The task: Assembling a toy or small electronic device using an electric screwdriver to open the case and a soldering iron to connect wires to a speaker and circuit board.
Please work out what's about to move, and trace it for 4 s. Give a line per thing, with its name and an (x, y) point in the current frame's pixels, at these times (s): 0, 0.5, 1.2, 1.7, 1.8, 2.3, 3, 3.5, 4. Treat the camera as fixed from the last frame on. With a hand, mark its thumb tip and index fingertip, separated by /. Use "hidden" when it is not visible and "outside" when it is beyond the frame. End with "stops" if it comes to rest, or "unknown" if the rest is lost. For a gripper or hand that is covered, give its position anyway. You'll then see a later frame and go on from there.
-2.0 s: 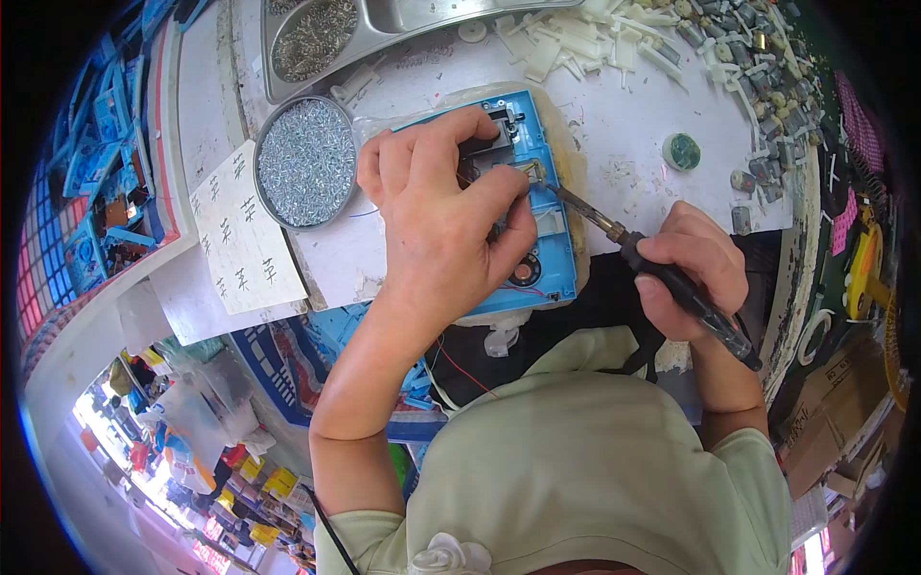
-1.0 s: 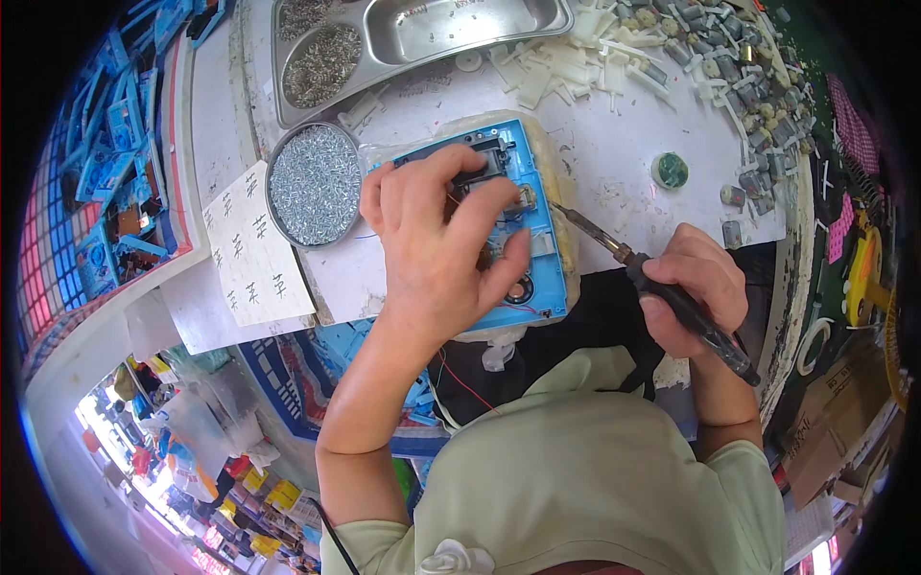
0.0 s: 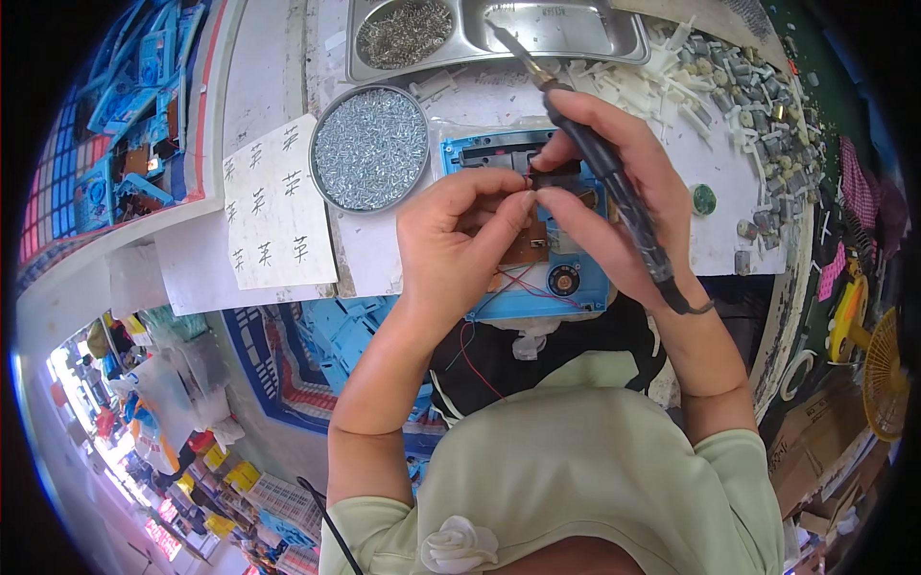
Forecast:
black soldering iron: (593, 149) (600, 171) (598, 174) (640, 175) (662, 195) (654, 262) (642, 261) stops
right hand: (553, 195)/(559, 100) (559, 198)/(560, 127) (556, 217)/(559, 137) (596, 195)/(601, 140) (621, 209)/(634, 155) (632, 263)/(634, 230) (619, 264)/(619, 233) stops

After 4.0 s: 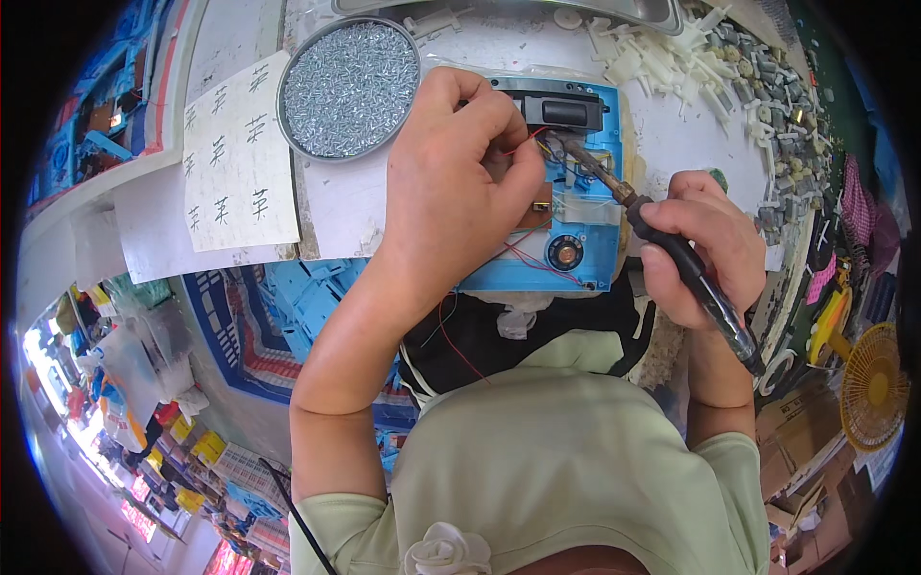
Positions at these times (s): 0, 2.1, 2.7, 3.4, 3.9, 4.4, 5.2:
black soldering iron: (668, 241) (667, 239) (661, 236) (660, 230) (679, 247) (690, 254) (743, 273)
left hand: (521, 141)/(510, 141) (517, 149)/(510, 143) (516, 137)/(508, 139) (524, 144)/(512, 137) (523, 143)/(509, 138) (522, 142)/(509, 132) (576, 205)/(580, 195)
right hand: (640, 241)/(649, 205) (641, 242)/(652, 204) (634, 234)/(642, 199) (634, 228)/(641, 194) (651, 244)/(661, 208) (665, 252)/(678, 216) (722, 270)/(748, 234)

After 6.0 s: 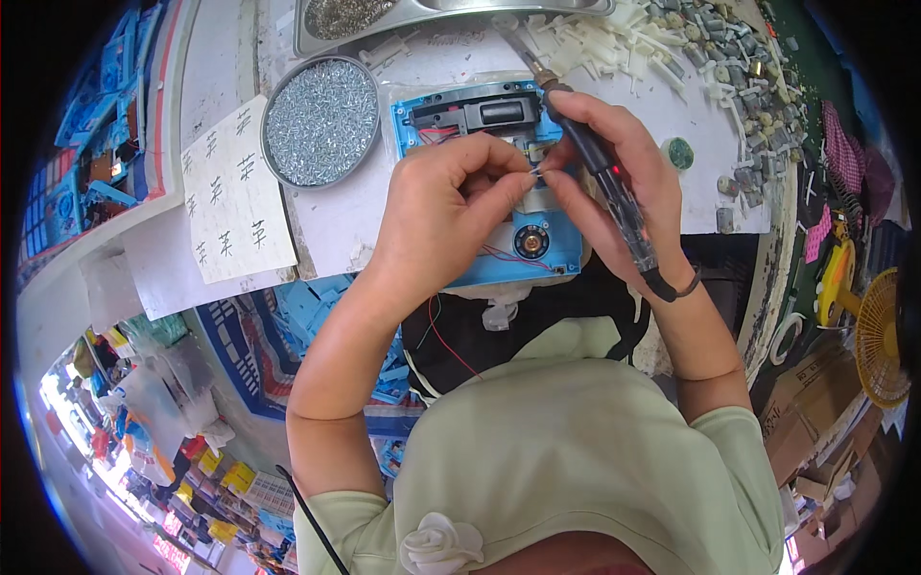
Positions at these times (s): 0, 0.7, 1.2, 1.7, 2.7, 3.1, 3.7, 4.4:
black soldering iron: (593, 151) (646, 288) (633, 284) (629, 282) (629, 281) (643, 281) (665, 281) (641, 278)
left hand: (524, 182)/(519, 174) (514, 221)/(521, 212) (515, 221)/(523, 212) (515, 221)/(522, 211) (514, 222)/(522, 212) (513, 222)/(523, 211) (517, 236)/(524, 222) (511, 242)/(517, 229)
right hand: (558, 170)/(555, 102) (647, 295)/(644, 268) (629, 291)/(621, 266) (624, 288)/(619, 260) (626, 290)/(623, 256) (637, 291)/(634, 259) (657, 295)/(655, 259) (634, 292)/(631, 258)

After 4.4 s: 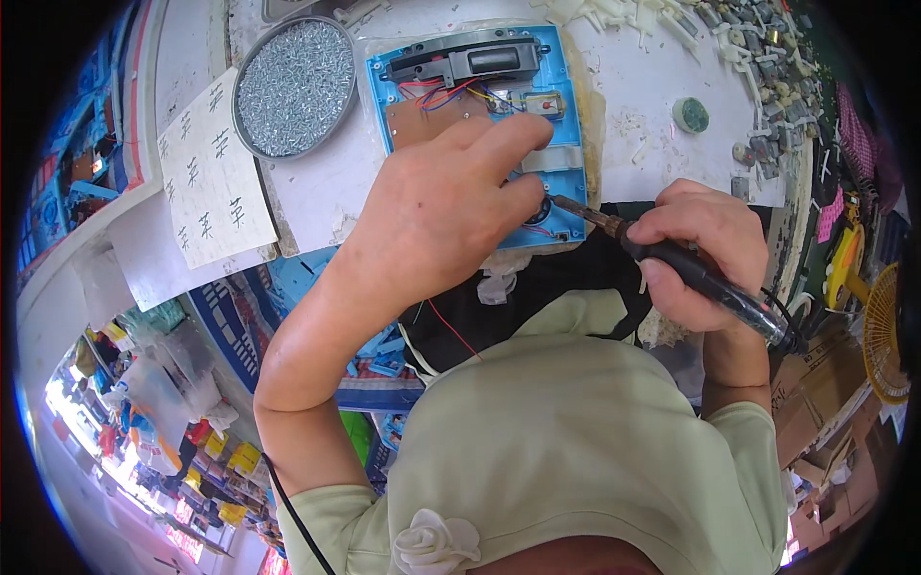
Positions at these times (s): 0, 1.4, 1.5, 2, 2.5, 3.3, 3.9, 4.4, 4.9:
black soldering iron: (668, 254) (889, 280) (884, 255) (877, 211) stops
left hand: (508, 207)/(514, 193) (475, 202)/(498, 182) (474, 204)/(499, 180) (480, 208)/(510, 177) (515, 159)/(525, 117) (523, 148)/(531, 117) (507, 127)/(519, 83) (491, 119)/(503, 57) (522, 84)/(509, 28)
right hand: (647, 265)/(644, 226) (884, 271)/(886, 260) (878, 235)/(878, 226) (852, 222)/(841, 188) (553, 110)/(586, 102) (565, 112)/(581, 113) unknown

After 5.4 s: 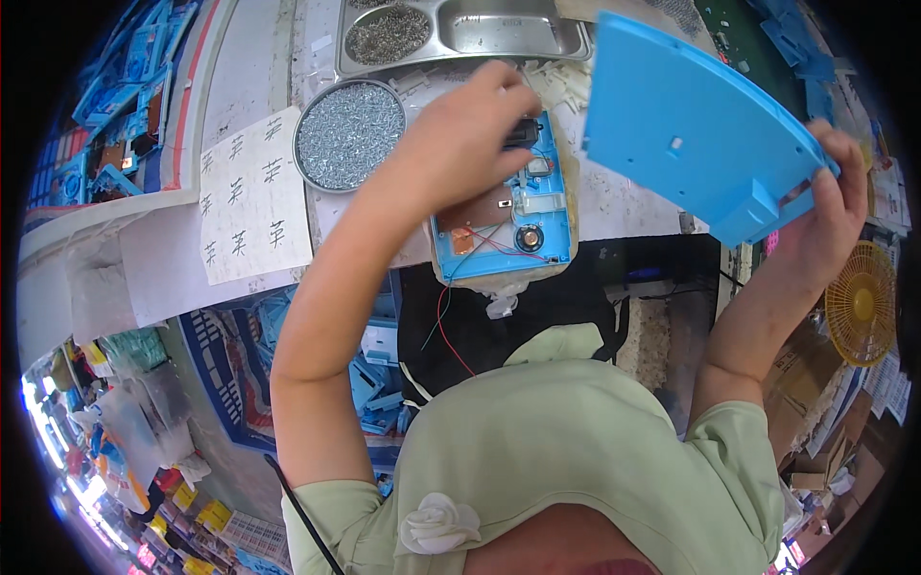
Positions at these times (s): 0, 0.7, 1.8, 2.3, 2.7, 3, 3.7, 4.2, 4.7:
blue plastic back cover: (694, 129) (520, 176) (495, 189) stops
left hand: (521, 148)/(530, 107) (482, 199)/(435, 139) (465, 222)/(421, 172) (426, 232)/(420, 195) (353, 148)/(346, 147) (345, 141)/(336, 142) (423, 156)/(417, 157) (429, 168)/(430, 160) (434, 147)/(420, 156)
right hand: (816, 170)/(817, 125) (577, 228)/(604, 152) (557, 215)/(549, 172) (567, 212)/(557, 178) (432, 130)/(433, 114) (363, 102)/(372, 98) (552, 113)/(546, 103) (396, 84)/(400, 79) (350, 107)/(356, 100)

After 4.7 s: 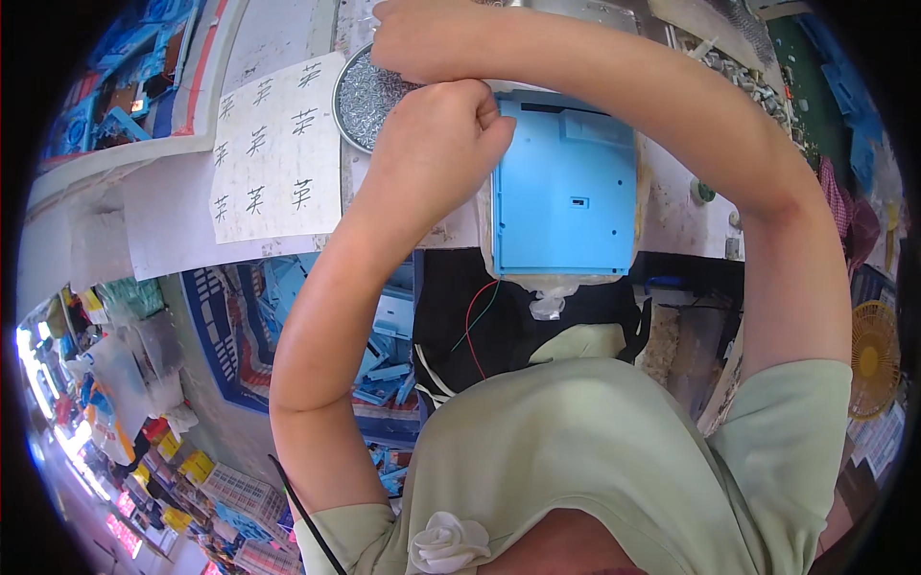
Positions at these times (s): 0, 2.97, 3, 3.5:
gray electric screwdriver: hidden (846, 277) (845, 279) (807, 305)
left hand: (499, 126)/(480, 131) (595, 239)/(593, 226) (595, 239)/(594, 226) (581, 204)/(580, 200)
right hand: (400, 65)/(405, 58) (857, 358)/(846, 255) (855, 359)/(845, 257) (783, 339)/(765, 278)

